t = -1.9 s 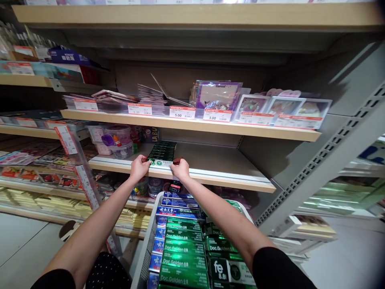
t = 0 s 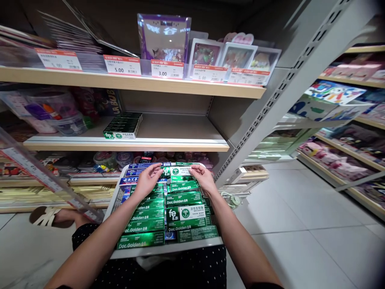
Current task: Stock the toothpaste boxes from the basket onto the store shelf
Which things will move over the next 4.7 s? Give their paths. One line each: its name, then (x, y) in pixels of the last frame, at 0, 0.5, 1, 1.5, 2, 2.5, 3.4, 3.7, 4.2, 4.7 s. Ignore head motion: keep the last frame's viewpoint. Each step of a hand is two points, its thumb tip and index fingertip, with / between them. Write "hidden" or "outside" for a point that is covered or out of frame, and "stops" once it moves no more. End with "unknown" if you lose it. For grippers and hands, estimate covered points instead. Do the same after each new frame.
green toothpaste box: (178, 171) (176, 170) (171, 169) (135, 149) (117, 138) (118, 136) stops
left hand: (163, 171)/(162, 165) (164, 170)/(161, 167) (158, 167)/(155, 163) (120, 148)/(117, 144) (103, 138)/(101, 135) (105, 135)/(104, 132) (105, 133)/(102, 130) (106, 147)/(106, 145) (152, 170)/(154, 156) (151, 173)/(152, 160)
right hand: (190, 170)/(190, 167) (189, 171)/(191, 167) (183, 171)/(186, 163) (148, 151)/(151, 144) (131, 140)/(132, 133) (131, 136)/(133, 133) (137, 135)/(139, 132) (160, 148)/(161, 148) (160, 188)/(163, 174) (176, 168)/(176, 168)

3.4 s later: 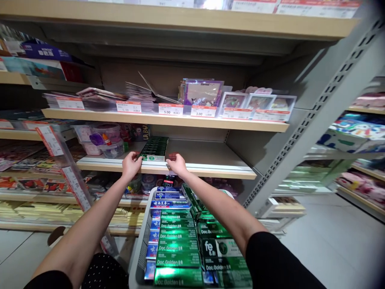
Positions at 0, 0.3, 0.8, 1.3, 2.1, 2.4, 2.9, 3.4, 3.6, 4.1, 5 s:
green toothpaste box: (192, 201) (192, 201) (191, 200) (194, 194) (193, 194) (204, 199) (182, 187) (153, 164) (151, 163) (152, 161) (153, 160)
left hand: (142, 158)/(139, 154) (145, 171)/(143, 168) (182, 196)/(184, 181) (184, 199)/(184, 185) (181, 192)/(179, 192) (198, 209)/(195, 200) (174, 187)/(167, 179) (144, 165)/(139, 161) (142, 163)/(138, 160) (144, 160)/(140, 157) (142, 160)/(137, 152)
right hand: (168, 160)/(169, 157) (194, 174)/(193, 174) (195, 217)/(196, 201) (211, 195)/(208, 196) (211, 196)/(209, 191) (217, 192)/(218, 183) (195, 195)/(195, 185) (164, 167)/(168, 165) (162, 166)/(164, 162) (163, 162)/(164, 158) (166, 160)/(170, 154)

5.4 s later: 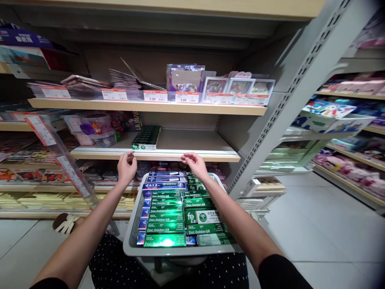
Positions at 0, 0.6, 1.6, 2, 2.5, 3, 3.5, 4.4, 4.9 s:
green toothpaste box: hidden (201, 181) (202, 181) (199, 177) (162, 156) (144, 149) stops
left hand: (136, 159)/(135, 152) (188, 185)/(189, 182) (190, 185)/(193, 179) (187, 177)/(187, 171) (152, 155)/(147, 152) (135, 150)/(132, 146) (137, 146)/(134, 144) (135, 151)/(130, 142) (146, 161)/(146, 153)
right hand: (184, 158)/(184, 155) (215, 181)/(215, 179) (214, 177)/(214, 175) (209, 175)/(210, 173) (172, 156)/(177, 152) (154, 151)/(157, 148) (156, 147)/(157, 146) (156, 152)/(160, 149) (172, 156)/(175, 153)

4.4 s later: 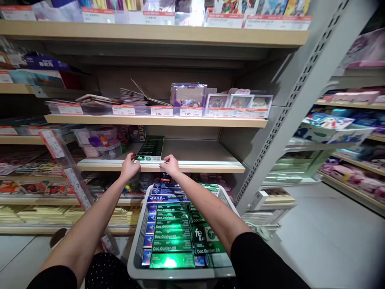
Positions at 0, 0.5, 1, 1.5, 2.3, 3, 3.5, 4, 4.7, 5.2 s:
green toothpaste box: (208, 234) (208, 234) (208, 234) (210, 225) (187, 205) (183, 202) (177, 192) (148, 161) stops
left hand: (139, 162)/(135, 153) (151, 173)/(151, 164) (196, 237)/(195, 203) (198, 245)/(205, 211) (175, 204)/(175, 202) (171, 204)/(168, 197) (164, 191)/(161, 185) (137, 163)/(136, 158) (138, 161)/(135, 154) (137, 161)/(131, 154)
right hand: (160, 164)/(164, 160) (177, 168)/(180, 165) (217, 221)/(212, 192) (224, 245)/(217, 207) (197, 199)/(198, 200) (198, 201)/(197, 204) (190, 192)/(189, 184) (159, 162)/(161, 159) (158, 161)/(160, 158) (160, 163)/(165, 157)

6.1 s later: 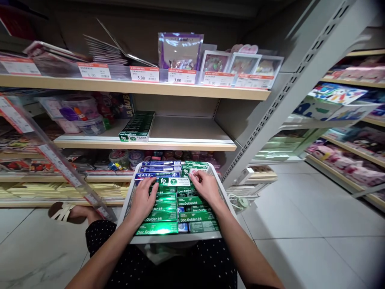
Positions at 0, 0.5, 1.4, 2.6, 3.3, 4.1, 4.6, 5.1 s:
green toothpaste box: (174, 181) (171, 185) (172, 186) (133, 131) (135, 127) stops
green toothpaste box: hidden hidden hidden hidden hidden (192, 184) (193, 186) (186, 178)
left hand: (157, 184)/(159, 177) (159, 185)/(157, 182) (159, 188)/(156, 184) (121, 129)/(119, 127) (123, 126)/(120, 122) (169, 169)/(170, 167) (184, 193)/(182, 183) (173, 177)/(171, 175)
right hand: (191, 176)/(193, 180) (182, 183)/(185, 183) (182, 187)/(186, 181) (143, 130)/(146, 126) (146, 127)/(148, 124) (199, 158)/(198, 155) (200, 193)/(195, 174) (197, 175)/(193, 175)

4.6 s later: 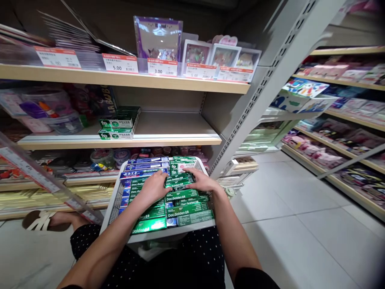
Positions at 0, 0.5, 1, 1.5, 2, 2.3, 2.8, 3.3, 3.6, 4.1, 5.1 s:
green toothpaste box: (179, 181) (172, 174) (159, 179) (142, 168) (112, 127) (114, 126) (117, 125) stops
left hand: (172, 188)/(170, 179) (159, 174)/(157, 172) (145, 180)/(145, 177) (127, 166)/(126, 160) (100, 128)/(95, 124) (102, 126)/(98, 122) (105, 123)/(102, 121) (98, 123)/(95, 119) (111, 156)/(112, 153) (144, 185)/(143, 177) (144, 184)/(142, 177)
right hand: (187, 187)/(182, 169) (183, 170)/(179, 170) (176, 176)/(175, 174) (157, 166)/(160, 156) (127, 128)/(129, 124) (128, 127)/(130, 123) (131, 124)/(132, 121) (132, 126)/(137, 120) (152, 142)/(155, 137) (170, 176)/(172, 173) (168, 180)/(173, 175)

